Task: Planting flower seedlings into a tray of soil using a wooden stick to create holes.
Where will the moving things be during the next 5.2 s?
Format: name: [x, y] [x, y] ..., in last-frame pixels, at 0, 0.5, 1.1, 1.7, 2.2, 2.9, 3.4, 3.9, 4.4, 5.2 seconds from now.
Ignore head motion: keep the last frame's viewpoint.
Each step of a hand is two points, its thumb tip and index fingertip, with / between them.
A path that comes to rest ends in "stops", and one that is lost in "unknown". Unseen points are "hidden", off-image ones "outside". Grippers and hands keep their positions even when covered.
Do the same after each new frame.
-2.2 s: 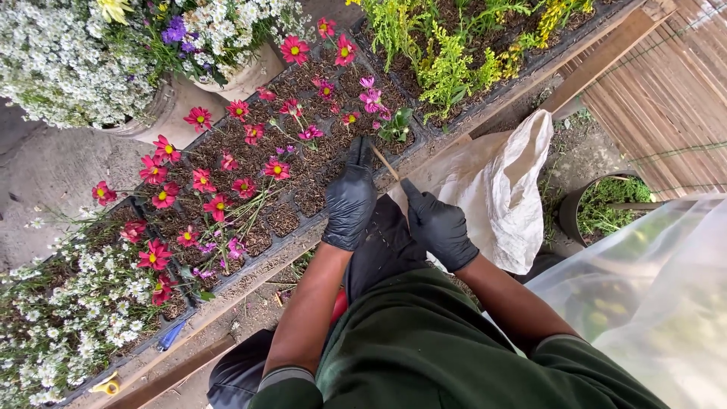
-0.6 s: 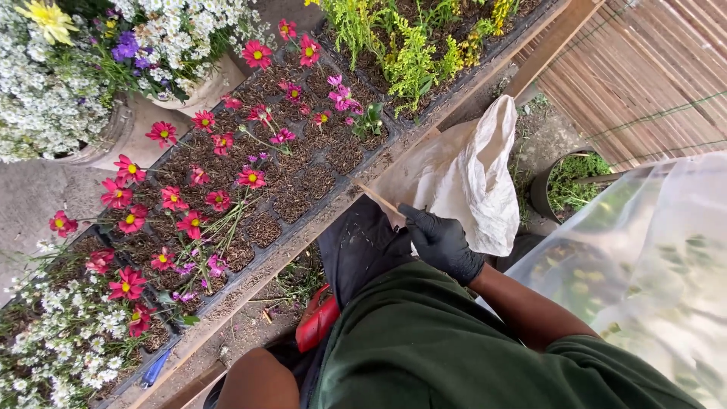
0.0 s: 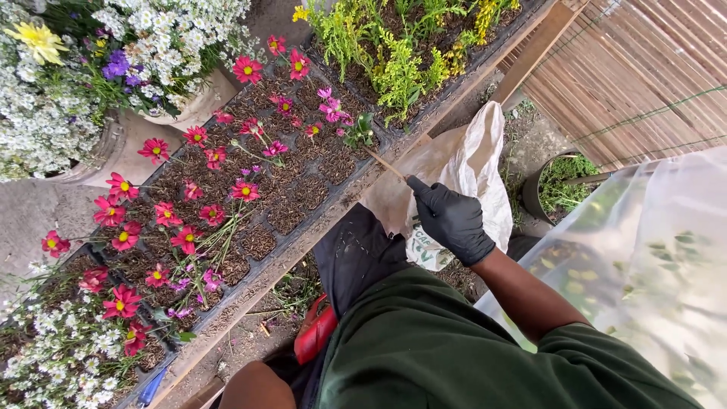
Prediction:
wooden stick: [386, 165] [408, 163] [388, 157] [389, 162] [392, 158] [349, 207] [290, 284] [275, 273] stops
right hand: [422, 197]/[409, 177] [437, 195]/[433, 178] [422, 185]/[412, 170] [423, 194]/[412, 178] [426, 187]/[414, 172] [385, 226]/[367, 215] [308, 290]/[291, 282] [290, 282]/[268, 285] [281, 277]/[264, 277] [281, 277]/[270, 270]

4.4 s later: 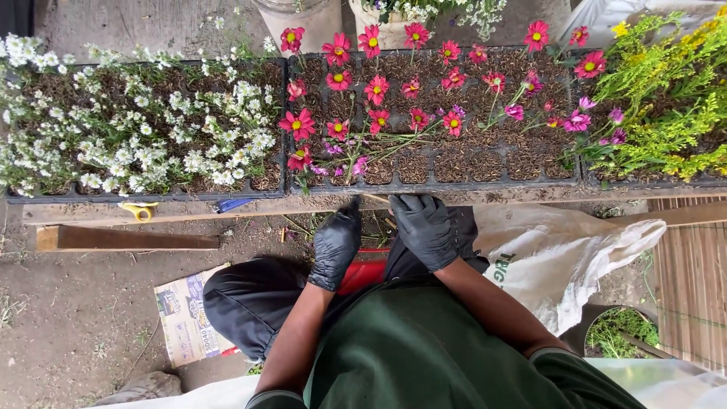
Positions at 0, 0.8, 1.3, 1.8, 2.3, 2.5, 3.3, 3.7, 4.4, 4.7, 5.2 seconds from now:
forked green stem with buds: [352, 157] [352, 157] [348, 159] [342, 165] [337, 161] [337, 165] [325, 151] [324, 155] [338, 151] stops
sprig with clustered pink flowers: [336, 155] [336, 155] [336, 155] [336, 155] [336, 155] [336, 155] [337, 152] [370, 125] [587, 171] [587, 155] [546, 151]
left hand: [361, 219]/[359, 213] [357, 177]/[348, 178] [346, 183]/[345, 188] [336, 206]/[334, 208] [332, 214]/[327, 214] [332, 217]/[327, 215] [331, 206]/[328, 201] [333, 207]/[331, 203] [343, 198]/[342, 195] stops
right hand: [395, 207]/[386, 196] [391, 207]/[392, 195] [375, 165]/[379, 161] [362, 153]/[369, 154] [362, 153]/[364, 149] [366, 150]/[368, 145] [383, 159]/[376, 151] [395, 149]/[393, 141] [535, 163]/[547, 155] [540, 162]/[553, 156] [520, 157]/[533, 149]

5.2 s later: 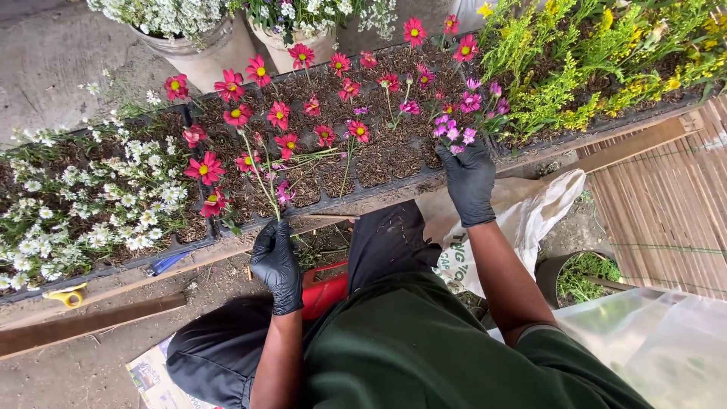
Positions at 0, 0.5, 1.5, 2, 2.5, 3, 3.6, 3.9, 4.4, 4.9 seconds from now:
wooden stick: [333, 216] [333, 216] [333, 216] [333, 216] [400, 251] [402, 249] [411, 247] [430, 241] [449, 196] [402, 194]
left hand: [286, 222]/[282, 221] [284, 224]/[275, 223] [361, 271]/[355, 268] [381, 215]/[373, 211] [426, 157]/[423, 140] [438, 150]/[432, 139] [433, 149]/[426, 142] [421, 152]/[419, 150] [373, 192]/[374, 175] [348, 187]/[343, 194]
right hand: [437, 145]/[446, 135] [438, 148]/[444, 147] [385, 230]/[380, 220] [343, 220]/[348, 209] [412, 254]/[413, 245] [418, 256]/[413, 247] [427, 257]/[419, 249] [460, 253]/[452, 255] [464, 234]/[463, 220] [433, 231]/[422, 212]

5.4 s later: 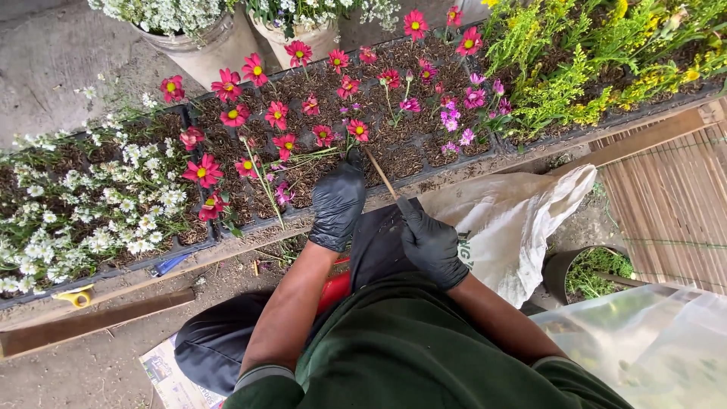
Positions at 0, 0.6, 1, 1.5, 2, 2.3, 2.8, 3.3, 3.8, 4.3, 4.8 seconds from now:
wooden stick: [382, 174] [391, 173] [391, 199] [394, 187] [403, 174] [407, 169] [417, 155] [417, 158] [421, 152] [429, 152] [415, 152]
left hand: [366, 170]/[360, 169] [370, 175]/[368, 167] [343, 188]/[337, 186] [333, 189]/[329, 188] [374, 188]/[369, 173] [385, 173]/[378, 159] [391, 167]/[382, 163] [393, 164]/[387, 166] [397, 171]/[389, 167] [392, 176]/[386, 167] [391, 177]/[390, 165]
right hand: [406, 219]/[398, 197] [413, 219]/[405, 195] [419, 236]/[410, 215] [415, 230]/[411, 208] [422, 222]/[419, 199] [424, 217]/[428, 192] [433, 203]/[429, 178] [436, 205]/[432, 183] [439, 201]/[434, 178] [443, 200]/[440, 179] [433, 202]/[430, 176]

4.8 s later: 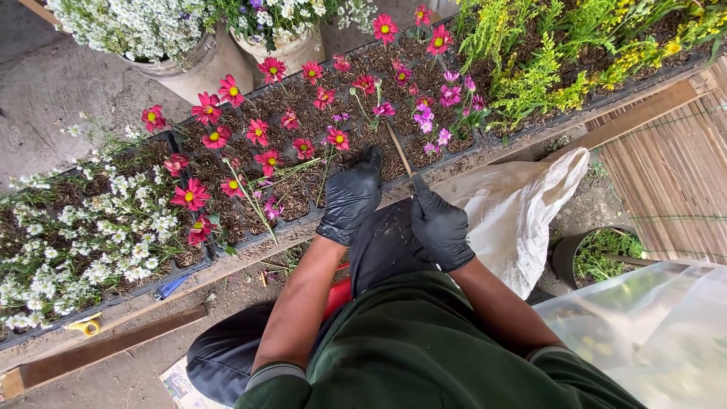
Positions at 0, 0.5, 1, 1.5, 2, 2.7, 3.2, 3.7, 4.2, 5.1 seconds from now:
wooden stick: [400, 151] [387, 190] [399, 183] [409, 176] [408, 186] [375, 199] [381, 198] [380, 201] [369, 205] [347, 193]
thin sprig with small purple flowers: [298, 167] [298, 167] [298, 167] [298, 167] [298, 167] [298, 167] [329, 155] [332, 155] [328, 157] [310, 146]
left hand: [379, 179]/[378, 166] [365, 192]/[358, 176] [364, 214]/[356, 207] [363, 218]/[354, 213] [394, 196]/[384, 180] [329, 194]/[310, 180] [328, 175]/[314, 166] [322, 176]/[311, 176] [305, 183]/[305, 178] [290, 179]/[291, 175]
right hand: [422, 200]/[415, 175] [417, 229]/[409, 206] [422, 227]/[417, 206] [432, 221]/[426, 198] [435, 225]/[430, 202] [411, 234]/[398, 217] [413, 229]/[400, 214] [413, 231]/[402, 217] [407, 238]/[395, 227] [378, 235]/[363, 214]

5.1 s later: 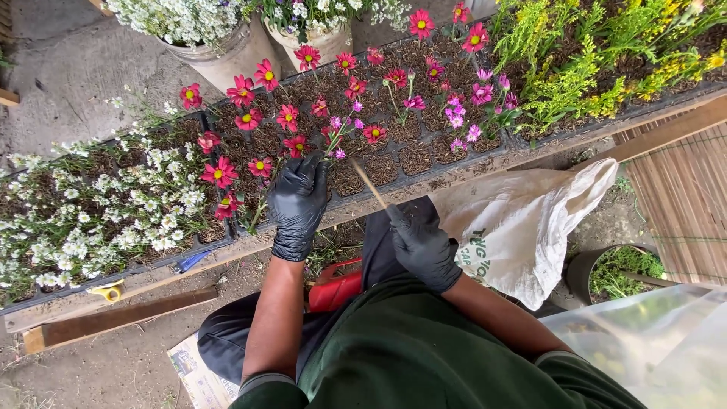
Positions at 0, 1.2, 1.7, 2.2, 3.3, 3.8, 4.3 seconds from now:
wooden stick: [369, 184] [347, 209] [374, 199] [379, 199] [312, 206] [337, 194] [333, 194]
thin sprig with small purple flowers: [338, 135] [330, 136] [348, 151] [345, 157] [316, 157] [313, 144] [315, 142]
left hand: [315, 166]/[317, 162] [310, 164]/[311, 159] [325, 176]/[324, 172] [323, 174]/[322, 173] [287, 187]/[291, 176] [286, 173]/[291, 163] [287, 171]/[291, 161]
right hand: [397, 229]/[384, 206] [384, 244]/[371, 231] [409, 233]/[394, 215] [413, 235]/[404, 222] [345, 241]/[329, 219] [368, 236]/[356, 211] [363, 242]/[353, 220]

